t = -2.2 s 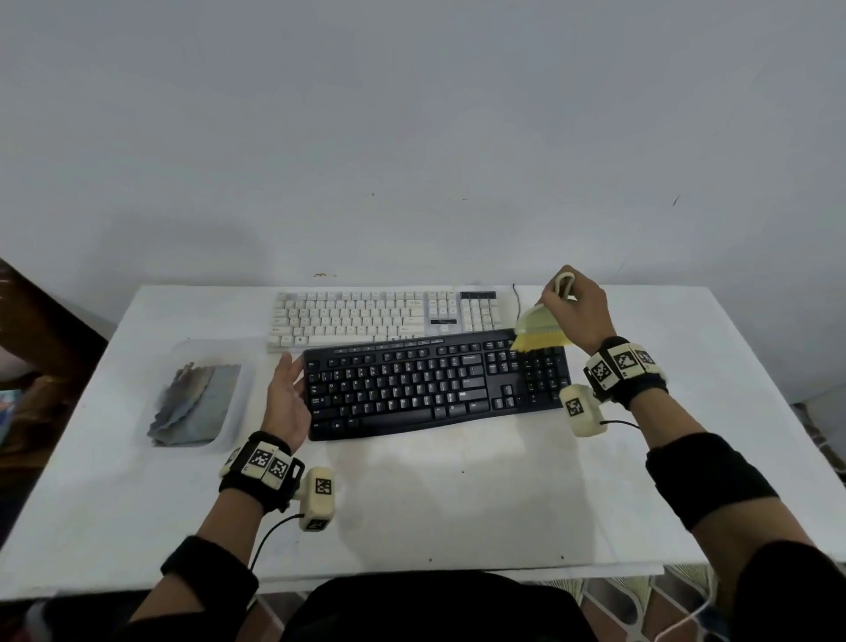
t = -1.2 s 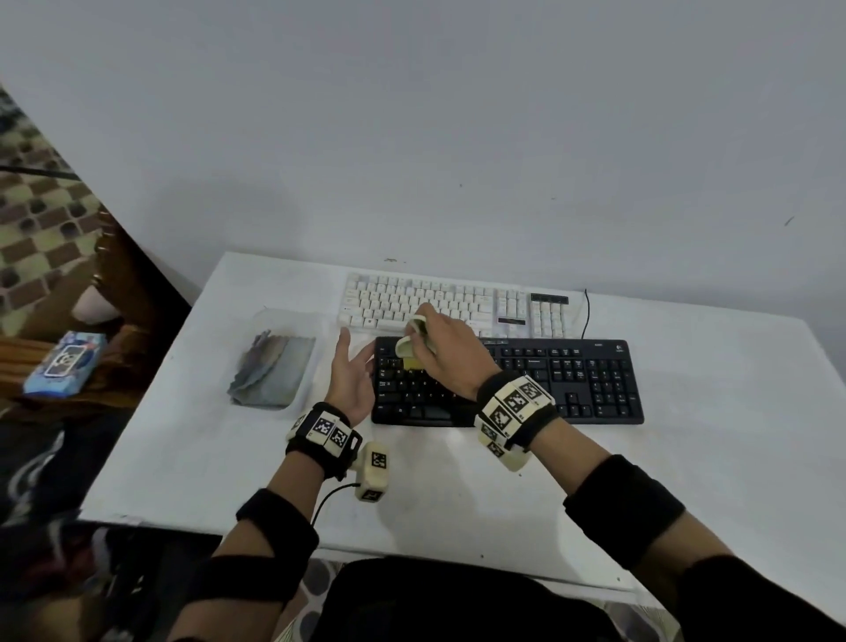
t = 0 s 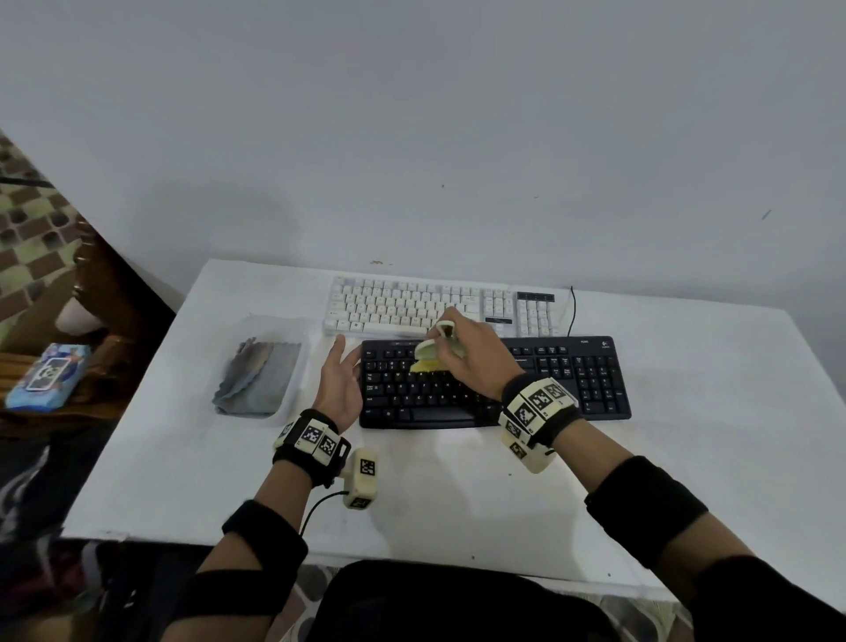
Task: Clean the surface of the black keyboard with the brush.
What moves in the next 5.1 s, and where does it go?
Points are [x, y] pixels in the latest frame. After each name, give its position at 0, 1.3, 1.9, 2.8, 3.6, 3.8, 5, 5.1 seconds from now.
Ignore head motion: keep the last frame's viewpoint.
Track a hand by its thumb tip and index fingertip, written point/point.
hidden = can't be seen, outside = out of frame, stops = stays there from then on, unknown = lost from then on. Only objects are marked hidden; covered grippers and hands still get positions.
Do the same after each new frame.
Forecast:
small pale green brush with yellow bristles: [431, 348] [490, 341] [497, 350] [548, 341] [592, 346] [571, 337] [572, 349] [586, 350]
right hand: [437, 339]/[439, 337] [498, 326]/[501, 325] [502, 340]/[503, 338] [555, 328]/[556, 327] [600, 335]/[603, 333] [582, 326]/[583, 324] [584, 341]/[583, 338] [599, 339]/[599, 337]

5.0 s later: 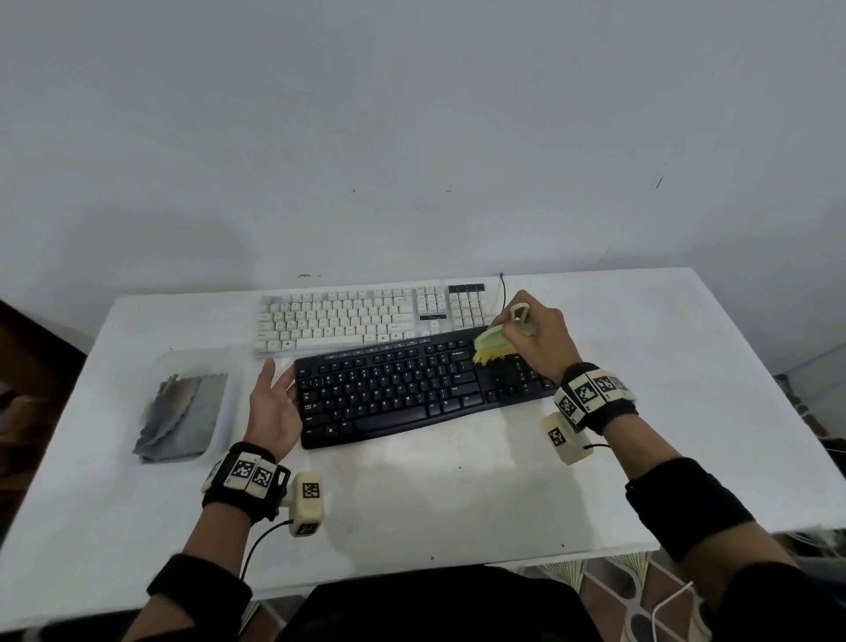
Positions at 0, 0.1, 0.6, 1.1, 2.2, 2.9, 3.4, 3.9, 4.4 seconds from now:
small pale green brush with yellow bristles: [497, 336] [511, 334] [534, 326] [548, 325] [308, 374] [328, 376] [341, 373] [368, 361] [371, 366]
right hand: [507, 326]/[506, 323] [521, 322]/[520, 320] [541, 312]/[541, 313] [560, 313]/[560, 313] [310, 359]/[309, 361] [329, 366]/[330, 362] [341, 362]/[345, 360] [373, 349]/[371, 348] [379, 356]/[377, 355]

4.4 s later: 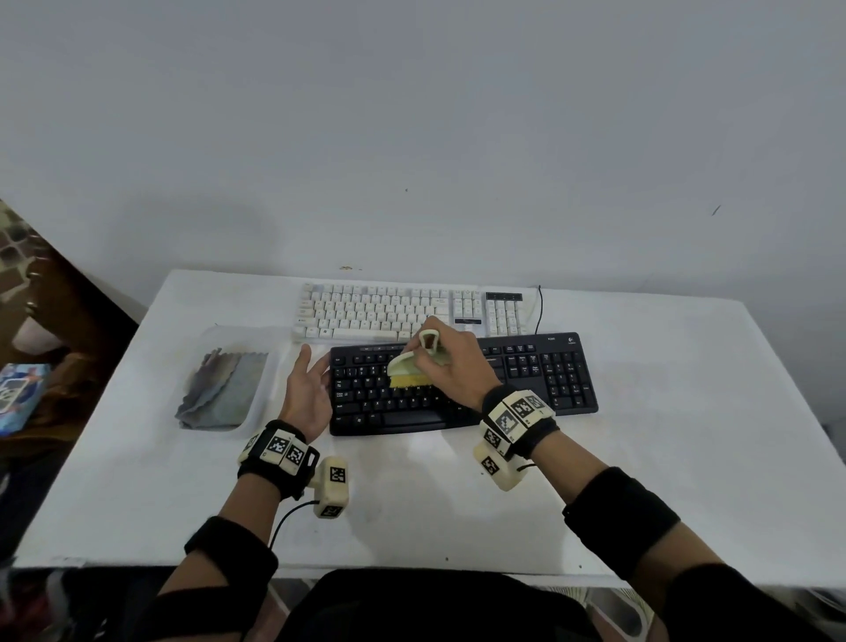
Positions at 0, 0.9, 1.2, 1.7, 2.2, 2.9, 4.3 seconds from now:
small pale green brush with yellow bristles: [408, 361] [442, 355] [454, 361] [476, 361] [499, 356] [524, 344] [532, 389]
right hand: [417, 352]/[416, 352] [448, 340]/[450, 341] [457, 350]/[460, 352] [479, 347]/[482, 350] [505, 341]/[505, 343] [535, 329]/[534, 329] [550, 400]/[540, 393]

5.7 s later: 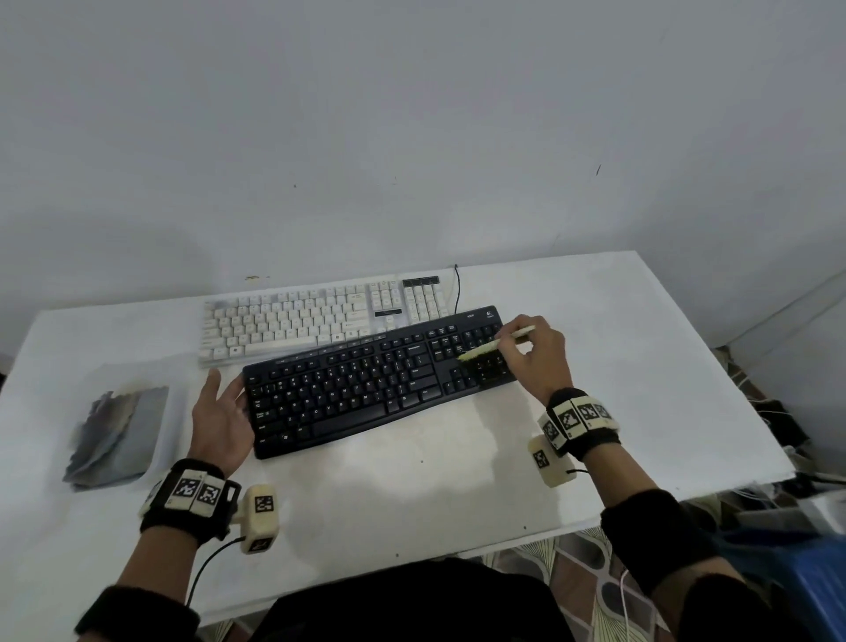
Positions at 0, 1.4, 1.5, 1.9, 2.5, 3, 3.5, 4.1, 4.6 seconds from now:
small pale green brush with yellow bristles: [490, 345] [508, 332] [510, 327] [351, 356] [241, 377] [271, 377] [283, 378] [273, 377] [259, 385]
left hand: [221, 368]/[260, 367] [224, 369]/[263, 367] [223, 369]/[262, 367] [221, 369]/[263, 367] [198, 377]/[256, 368] [209, 375]/[256, 370] stops
right hand: [505, 337]/[500, 340] [516, 319]/[518, 327] [523, 311]/[523, 322] [351, 334]/[360, 332] [235, 346]/[251, 345] [270, 348]/[284, 344] [281, 346]/[291, 340] [275, 341]/[289, 344] [257, 354]/[272, 353]

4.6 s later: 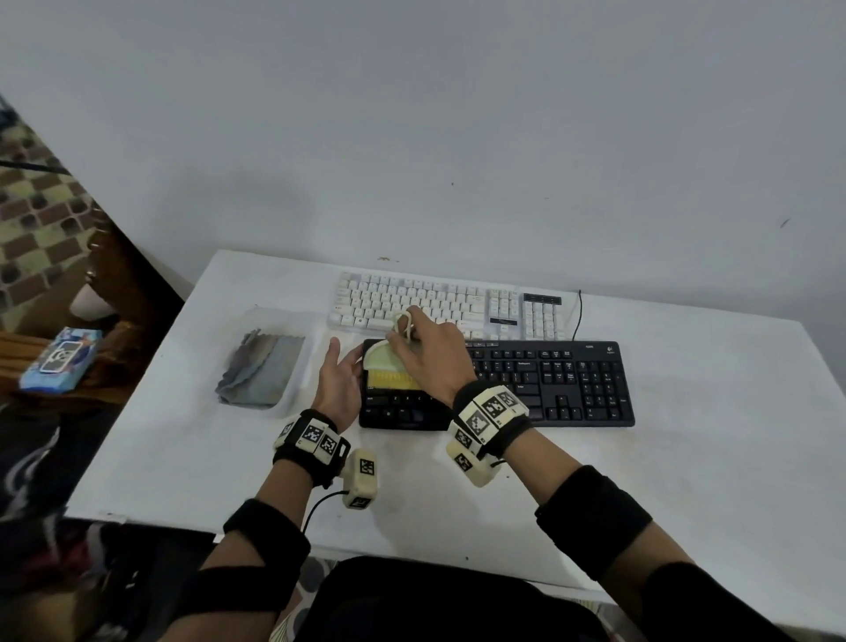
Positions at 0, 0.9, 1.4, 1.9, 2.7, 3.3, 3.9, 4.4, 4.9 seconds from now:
small pale green brush with yellow bristles: [386, 359] [421, 365] [455, 370] [471, 378] [492, 380] [501, 381] [540, 378] [581, 383] [607, 379]
right hand: [391, 331]/[404, 334] [428, 340]/[440, 343] [462, 348]/[474, 353] [480, 362]/[489, 363] [503, 364]/[512, 369] [512, 367]/[522, 374] [551, 359]/[560, 366] [599, 363]/[607, 371] [632, 359]/[639, 370]

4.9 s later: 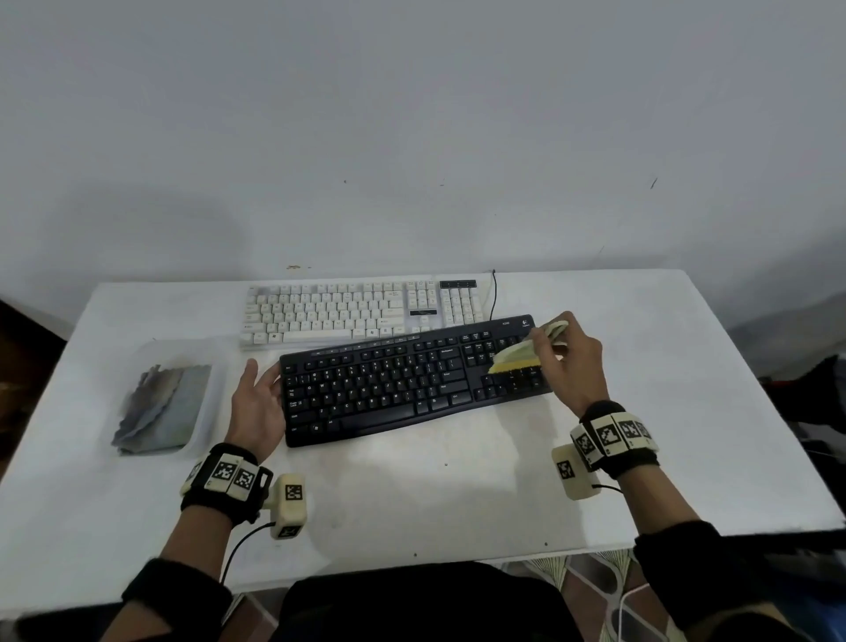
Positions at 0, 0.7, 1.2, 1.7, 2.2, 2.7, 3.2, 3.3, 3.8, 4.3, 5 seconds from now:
small pale green brush with yellow bristles: [520, 352] [533, 343] [293, 398] [292, 410] [296, 404] [295, 405] [386, 387] [387, 384] [385, 389] [342, 393] [347, 389]
right hand: [538, 330]/[546, 339] [539, 322]/[550, 334] [294, 380]/[305, 378] [292, 386]/[304, 384] [299, 382]/[309, 379] [299, 386]/[309, 384] [389, 367]/[400, 368] [392, 361]/[400, 362] [389, 371]/[397, 368] [344, 372]/[352, 366] [353, 365]/[360, 366]

